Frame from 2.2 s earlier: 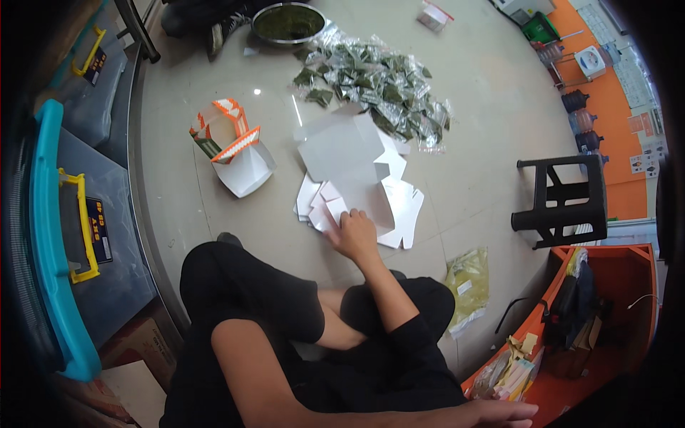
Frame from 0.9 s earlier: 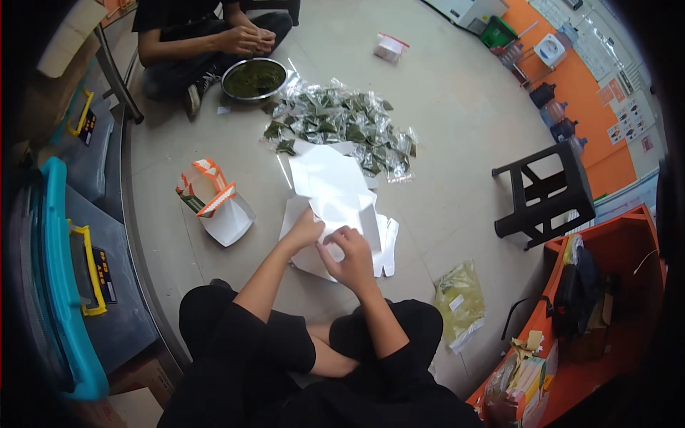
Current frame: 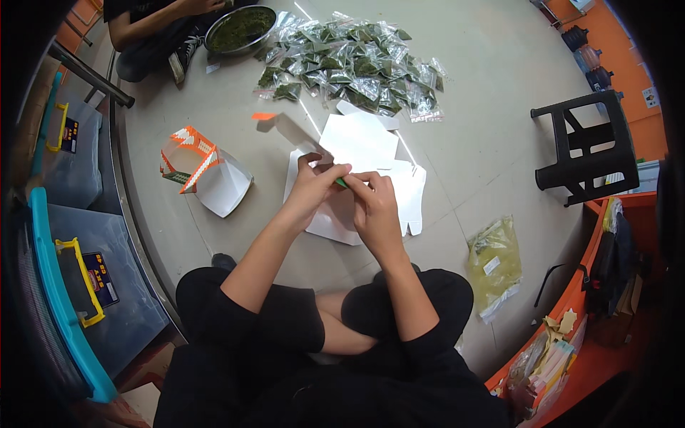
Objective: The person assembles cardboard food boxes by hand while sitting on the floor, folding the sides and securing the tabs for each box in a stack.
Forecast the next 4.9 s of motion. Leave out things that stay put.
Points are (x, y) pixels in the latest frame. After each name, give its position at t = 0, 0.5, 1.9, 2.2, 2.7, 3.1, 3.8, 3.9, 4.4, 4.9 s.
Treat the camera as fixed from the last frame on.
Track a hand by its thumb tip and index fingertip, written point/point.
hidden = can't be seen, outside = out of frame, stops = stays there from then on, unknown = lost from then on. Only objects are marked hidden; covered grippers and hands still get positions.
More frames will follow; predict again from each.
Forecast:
white cardboard food box with orange and green print: (326, 171) (332, 167) (321, 177) (310, 187) (312, 172) (313, 171) (328, 179) (346, 156) (349, 148) (371, 192)
left hand: (344, 160)/(332, 154) (353, 177)/(348, 168) (342, 185)/(336, 163) (335, 191)/(331, 161) (344, 185)/(340, 164) (349, 193)/(349, 180) (354, 192)/(354, 178) (361, 196)/(364, 183) (298, 163)/(301, 144) (331, 183)/(363, 158)
right hand: (360, 198)/(346, 174) (371, 179)/(373, 182) (367, 184)/(370, 176) (365, 183)/(370, 173) (368, 187)/(372, 183) (368, 191)/(374, 190) (362, 191)/(364, 188) (367, 183)/(366, 184) (367, 164)/(364, 181) (373, 165)/(362, 173)

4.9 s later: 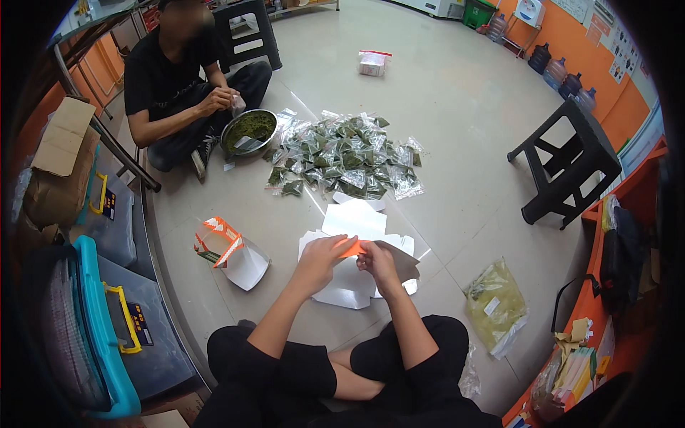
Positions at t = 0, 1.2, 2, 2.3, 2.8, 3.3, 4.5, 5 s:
white cardboard food box with orange and green print: (364, 262) (372, 246) (376, 258) (380, 260) (389, 265) (397, 269) (351, 258) (343, 262)
left hand: (332, 258)/(353, 236) (337, 248)/(334, 246) (338, 243)/(339, 241) (340, 248)/(341, 245) (347, 254)/(347, 248) (350, 260)/(351, 254) (333, 261)/(317, 247) (338, 236)/(334, 233)
right hand: (363, 241)/(356, 249) (347, 250)/(350, 244) (353, 258)/(349, 246) (355, 266)/(354, 248) (375, 267)/(377, 251) (381, 268)/(383, 255) (387, 239)/(387, 239) (361, 252)/(357, 240)

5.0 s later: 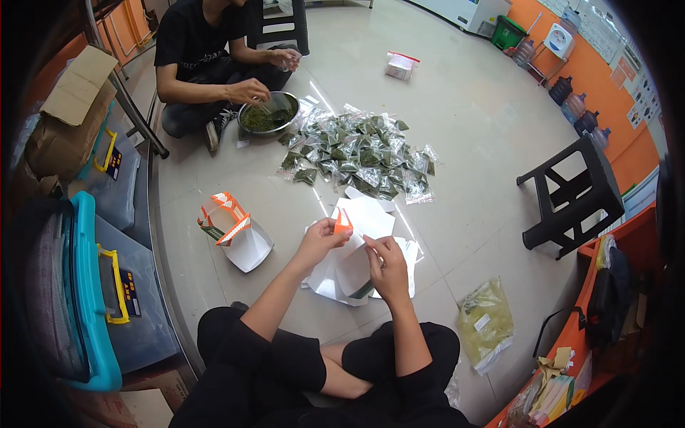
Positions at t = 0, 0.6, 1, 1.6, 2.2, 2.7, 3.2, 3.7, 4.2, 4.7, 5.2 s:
white cardboard food box with orange and green print: (351, 257) (349, 249) (354, 250) (352, 251) (350, 262) (345, 273) (347, 265) (344, 280) (355, 267) (340, 270) (343, 267)
left hand: (350, 231)/(345, 227) (359, 237)/(358, 232) (363, 244)/(365, 242) (363, 246)/(363, 245) (356, 248)/(360, 243) (356, 257)/(363, 247) (353, 255)/(359, 245) (361, 261)/(366, 252) (349, 239)/(345, 217) (327, 237)/(331, 219) (327, 245)/(338, 214)
right hand: (371, 250)/(369, 238) (379, 245)/(378, 247) (378, 246)/(380, 245) (373, 250)/(376, 250) (372, 253)/(374, 255) (370, 259)/(373, 262) (367, 259)/(370, 258) (365, 259)/(375, 260) (390, 250)/(394, 254) (376, 252)/(381, 257) (367, 246)/(366, 260)

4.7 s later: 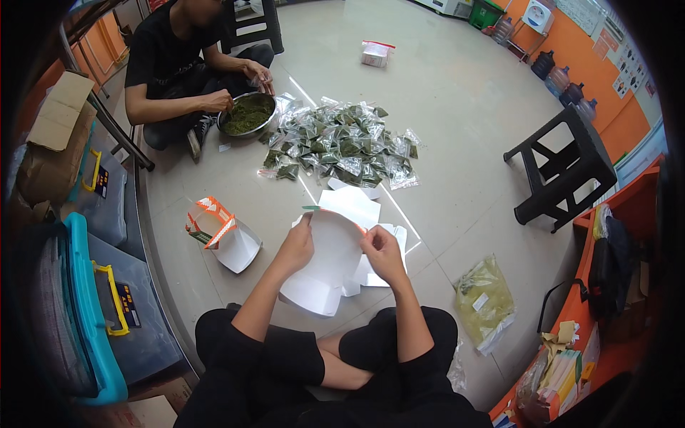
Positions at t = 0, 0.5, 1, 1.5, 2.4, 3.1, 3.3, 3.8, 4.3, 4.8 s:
white cardboard food box with orange and green print: (326, 262) (328, 258) (344, 268) (361, 264) (360, 258) (357, 258) (358, 258) (361, 256) (358, 256) (354, 279)
left hand: (310, 230)/(312, 212) (311, 238)/(318, 206) (338, 232)/(338, 226) (347, 240)/(347, 235) (340, 236)/(342, 230) (340, 243)/(341, 238) (341, 244)/(344, 238) (343, 249)/(342, 242) (340, 254)/(336, 246) (347, 258)/(351, 227)
right hand: (360, 240)/(366, 245) (349, 235)/(350, 249) (361, 229)/(363, 230) (365, 233)/(375, 227) (356, 239)/(358, 236) (353, 246)/(355, 242) (355, 246)/(355, 241) (359, 246)/(358, 237) (352, 249)/(350, 237) (345, 260)/(334, 249)

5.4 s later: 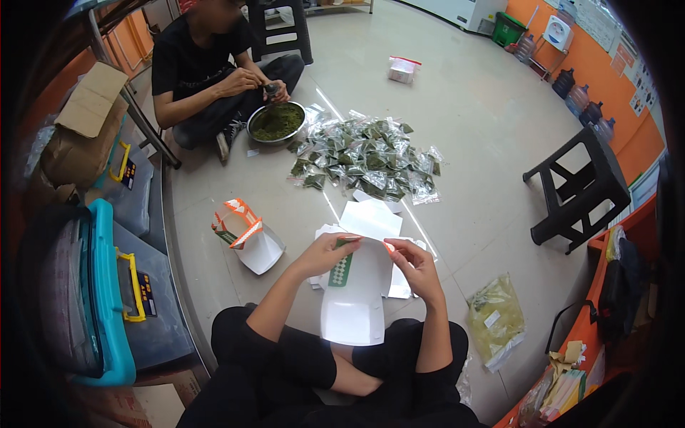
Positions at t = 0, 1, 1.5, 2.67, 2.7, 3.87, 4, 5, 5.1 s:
white cardboard food box with orange and green print: (356, 289) (368, 282) (368, 282) (384, 279) (385, 279) (343, 231) (342, 229) (340, 241) (343, 240)
nested stack of folded orange and green food boxes: (249, 239) (246, 239) (266, 232) (369, 259) (370, 259) (338, 219) (337, 218) (342, 225) (346, 225)
left hand: (358, 246)/(363, 241) (235, 252)/(200, 207) (244, 214)/(240, 210) (358, 235)/(364, 228) (359, 236)/(365, 229) (319, 201)/(309, 191) (317, 199)/(308, 192) (330, 207)/(322, 198) (330, 206)/(322, 196)
right hand: (393, 254)/(391, 243) (396, 244)/(400, 246) (392, 244)/(396, 245) (409, 233)/(411, 230) (410, 234)/(412, 230) (372, 244)/(367, 239) (374, 244)/(367, 236) (363, 256)/(358, 245) (360, 258)/(357, 245)

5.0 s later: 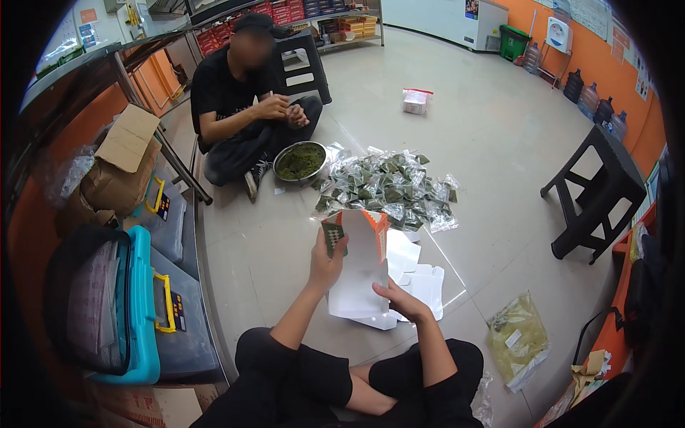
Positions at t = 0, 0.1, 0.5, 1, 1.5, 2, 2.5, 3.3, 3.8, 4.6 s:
white cardboard food box with orange and green print: (359, 267) (361, 267) (362, 265) (365, 260) (370, 262) (377, 266) (381, 267) (395, 256) (386, 246) (386, 248)
nested stack of folded orange and green food boxes: (359, 253) (361, 252) (364, 244) (367, 230) (372, 221) (385, 226) (389, 231) (403, 241) (393, 233) (393, 229)
left hand: (347, 237)/(341, 229) (348, 236)/(341, 227) (353, 240)/(345, 225) (353, 240)/(345, 218) (339, 233)/(343, 223) (360, 246)/(350, 226) (362, 252)/(361, 231) (379, 266)/(369, 235) (365, 248)/(358, 231) (362, 245)/(359, 233)
right hand: (379, 280)/(378, 272) (376, 283)/(377, 272) (374, 282)/(376, 269) (385, 271)/(383, 261) (395, 265)/(390, 259) (400, 263)/(395, 256) (408, 265)/(401, 260) (418, 262)/(400, 271) (407, 263)/(394, 265) (404, 265)/(397, 265)

